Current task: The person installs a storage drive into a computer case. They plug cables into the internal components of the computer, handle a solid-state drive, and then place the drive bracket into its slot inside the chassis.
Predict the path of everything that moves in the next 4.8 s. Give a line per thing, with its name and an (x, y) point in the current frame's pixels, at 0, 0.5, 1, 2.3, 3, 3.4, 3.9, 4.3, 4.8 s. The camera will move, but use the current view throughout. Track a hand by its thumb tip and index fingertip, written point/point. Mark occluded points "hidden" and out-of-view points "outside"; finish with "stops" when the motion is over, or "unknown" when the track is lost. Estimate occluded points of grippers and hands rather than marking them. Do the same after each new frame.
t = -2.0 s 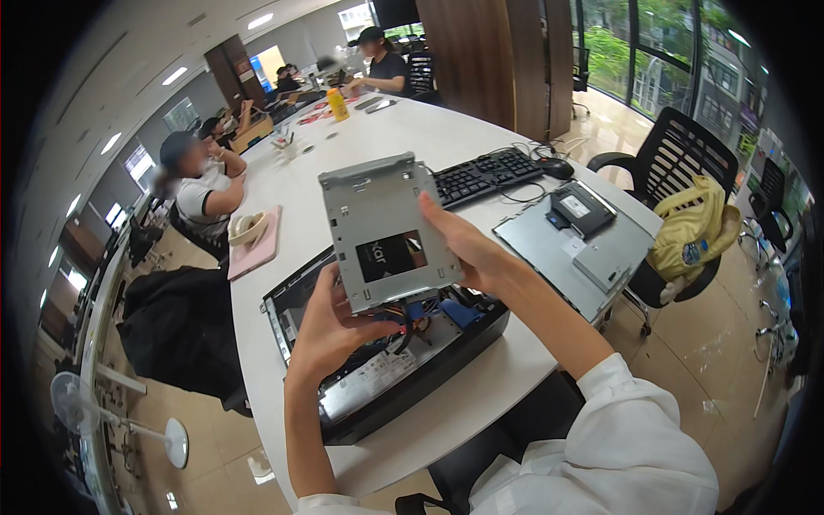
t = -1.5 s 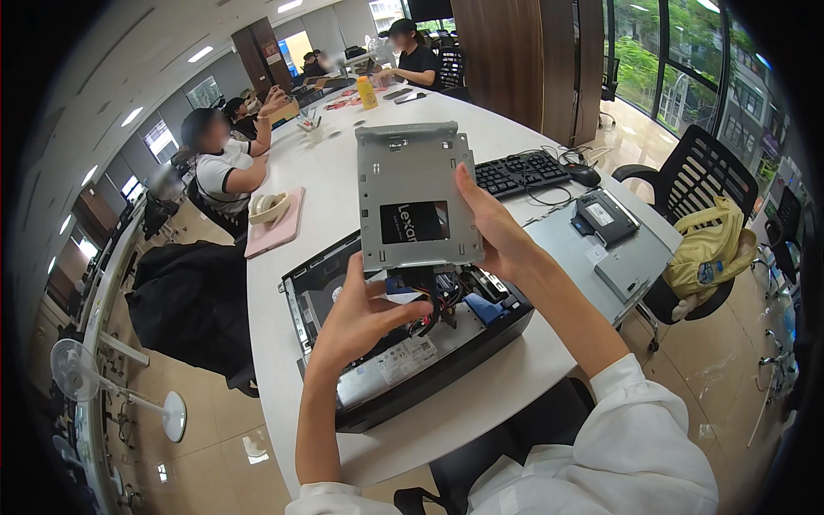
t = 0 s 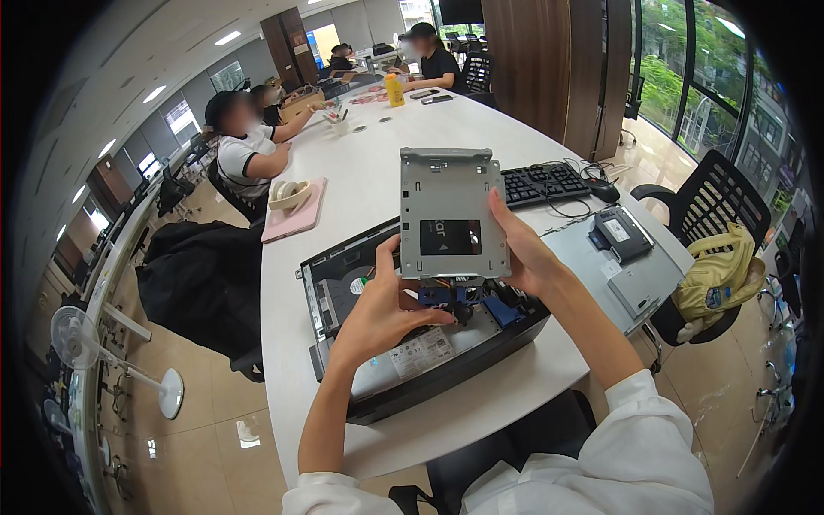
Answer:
metal drive bracket with SSD: (451, 215) (457, 206) (454, 219) (420, 219) (422, 236) (426, 242) (427, 246) (428, 241) (419, 241)
left hand: (451, 317)/(405, 243) (443, 302)/(424, 285) (442, 304)/(442, 289) (397, 247)/(395, 246) (401, 246)/(405, 256) (402, 250)/(406, 266) (409, 252)/(405, 267) (437, 260)/(423, 259) (421, 261)/(412, 255)
right hand: (495, 190)/(458, 206) (503, 184)/(464, 195) (499, 193)/(460, 206) (446, 185)/(425, 209) (429, 217)/(426, 226) (433, 229)/(461, 230) (445, 228)/(458, 223) (448, 228)/(455, 215) (448, 224)/(453, 213)

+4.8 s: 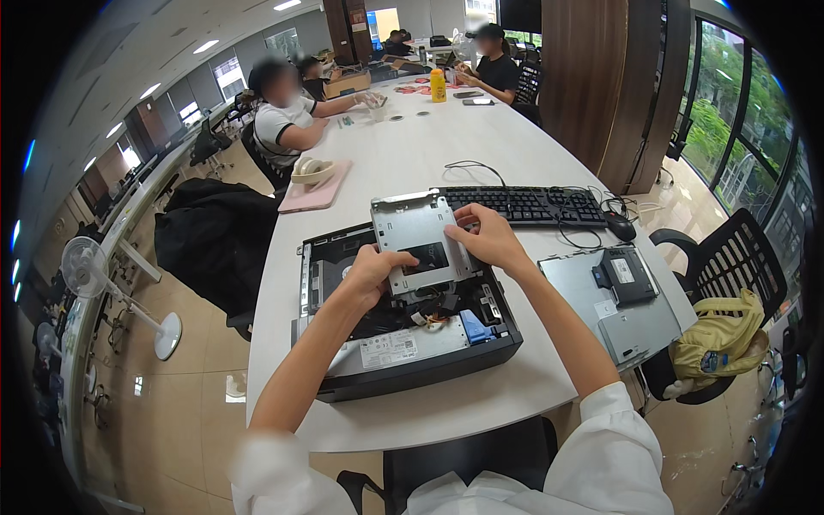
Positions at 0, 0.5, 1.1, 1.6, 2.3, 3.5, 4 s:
right hand: (450, 230)/(460, 220) (436, 229)/(450, 207) (440, 221)/(448, 206) (441, 230)/(448, 210) (445, 245)/(443, 215) (440, 243)/(452, 243) (437, 248)/(449, 246)

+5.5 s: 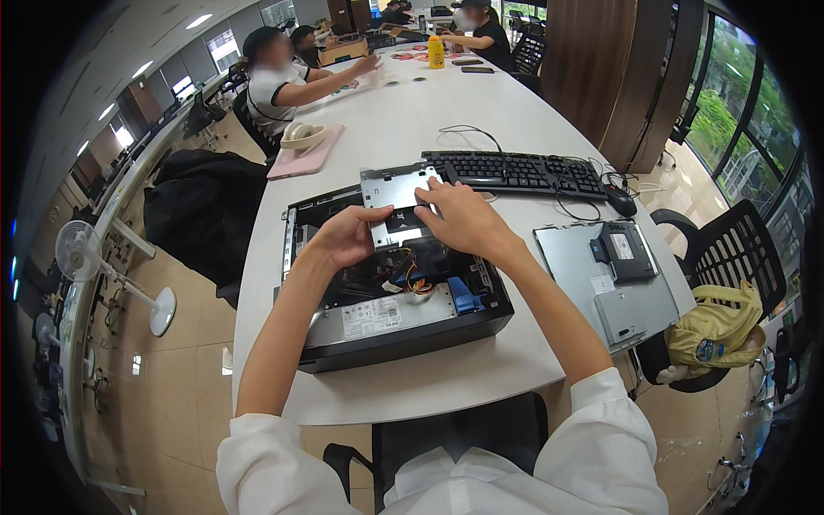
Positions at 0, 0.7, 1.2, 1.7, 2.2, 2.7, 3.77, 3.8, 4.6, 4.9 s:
metal drive bracket with SSD: (400, 203) (401, 208) (404, 210) (403, 208) (401, 207) (406, 202) (401, 208) (402, 209) (387, 208) (380, 210)
right hand: (421, 213)/(421, 196) (416, 204)/(435, 218) (421, 205)/(439, 221) (421, 202)/(436, 218) (423, 207)/(436, 216) (429, 219)/(427, 195) (430, 212)/(427, 202) (431, 212)/(427, 202) (420, 221)/(416, 205) (409, 223)/(409, 208)

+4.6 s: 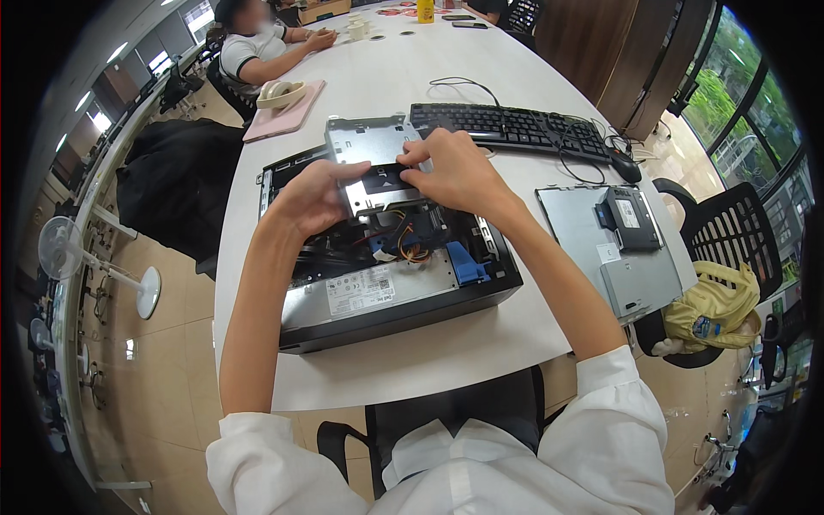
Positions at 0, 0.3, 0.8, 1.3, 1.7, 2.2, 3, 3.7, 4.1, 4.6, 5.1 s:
metal drive bracket with SSD: (376, 165) (367, 167) (380, 166) (394, 165) (398, 168) (400, 163) (410, 171) stops
left hand: (367, 163)/(377, 161) (359, 164)/(371, 168) (365, 163)/(377, 163) (378, 163)/(395, 167) (382, 165)/(402, 169) (382, 162)/(401, 168) (393, 164)/(402, 177) (394, 191)/(382, 192) (385, 197)/(368, 186) (389, 193)/(372, 182) (397, 194)/(381, 185)
right hand: (413, 178)/(408, 161) (401, 181)/(401, 164) (409, 174)/(411, 166) (425, 163)/(426, 156) (431, 160)/(430, 156) (429, 161)/(429, 159) (443, 178)/(450, 155) (447, 176)/(446, 147) (448, 172)/(452, 145) (461, 154)/(453, 145) (459, 154)/(454, 144)

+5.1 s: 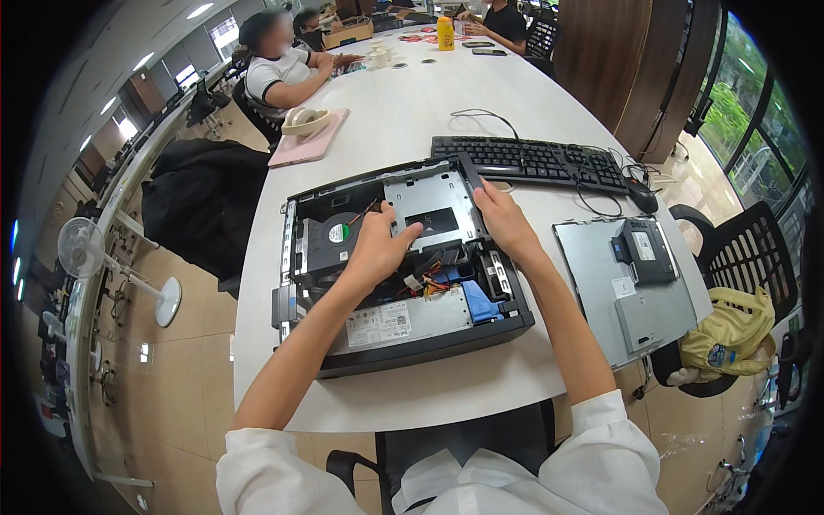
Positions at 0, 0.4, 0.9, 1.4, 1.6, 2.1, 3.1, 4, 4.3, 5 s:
left hand: (418, 229)/(403, 219) (419, 229)/(397, 215) (411, 220)/(388, 205) (417, 220)/(403, 204) (417, 230)/(387, 199) (406, 236)/(386, 224) (428, 232)/(419, 220) (423, 235)/(414, 238) (421, 236)/(415, 236) (419, 236)/(415, 231)
right hand: (479, 190)/(474, 179) (479, 191)/(475, 181) (469, 210)/(481, 180) (464, 206)/(477, 174) (459, 211)/(473, 179) (456, 212)/(468, 176) (466, 207)/(469, 188) (451, 262)/(466, 259) (429, 268)/(455, 270) (419, 276)/(443, 261)

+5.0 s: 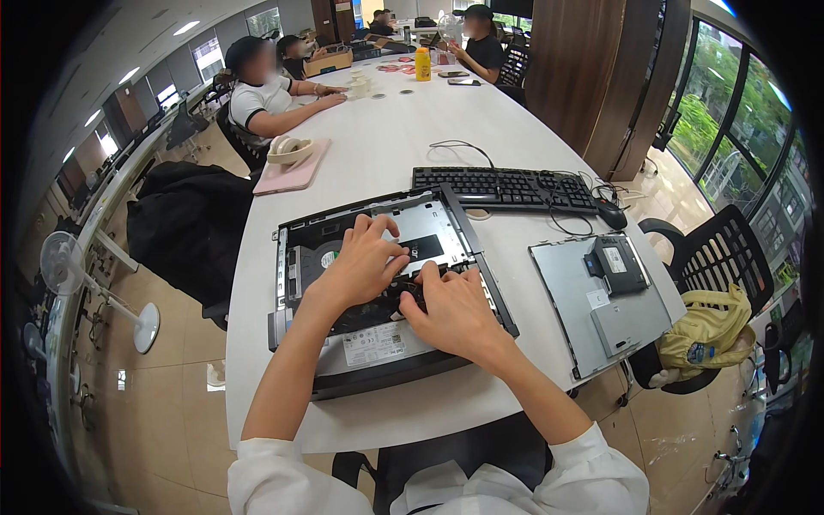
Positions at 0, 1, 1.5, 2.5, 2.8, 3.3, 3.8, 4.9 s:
left hand: (405, 263)/(400, 258) (399, 258)/(408, 235) (402, 261)/(408, 233) (400, 260)/(409, 233) (401, 260)/(409, 233) (400, 259)/(409, 233) (395, 252)/(381, 227) (397, 259)/(375, 239)
right hand: (408, 300)/(428, 285) (403, 307)/(419, 289) (404, 307)/(419, 288) (415, 300)/(429, 284) (420, 300)/(429, 297) (419, 303)/(423, 291) (420, 285)/(431, 292) (417, 306)/(426, 296)

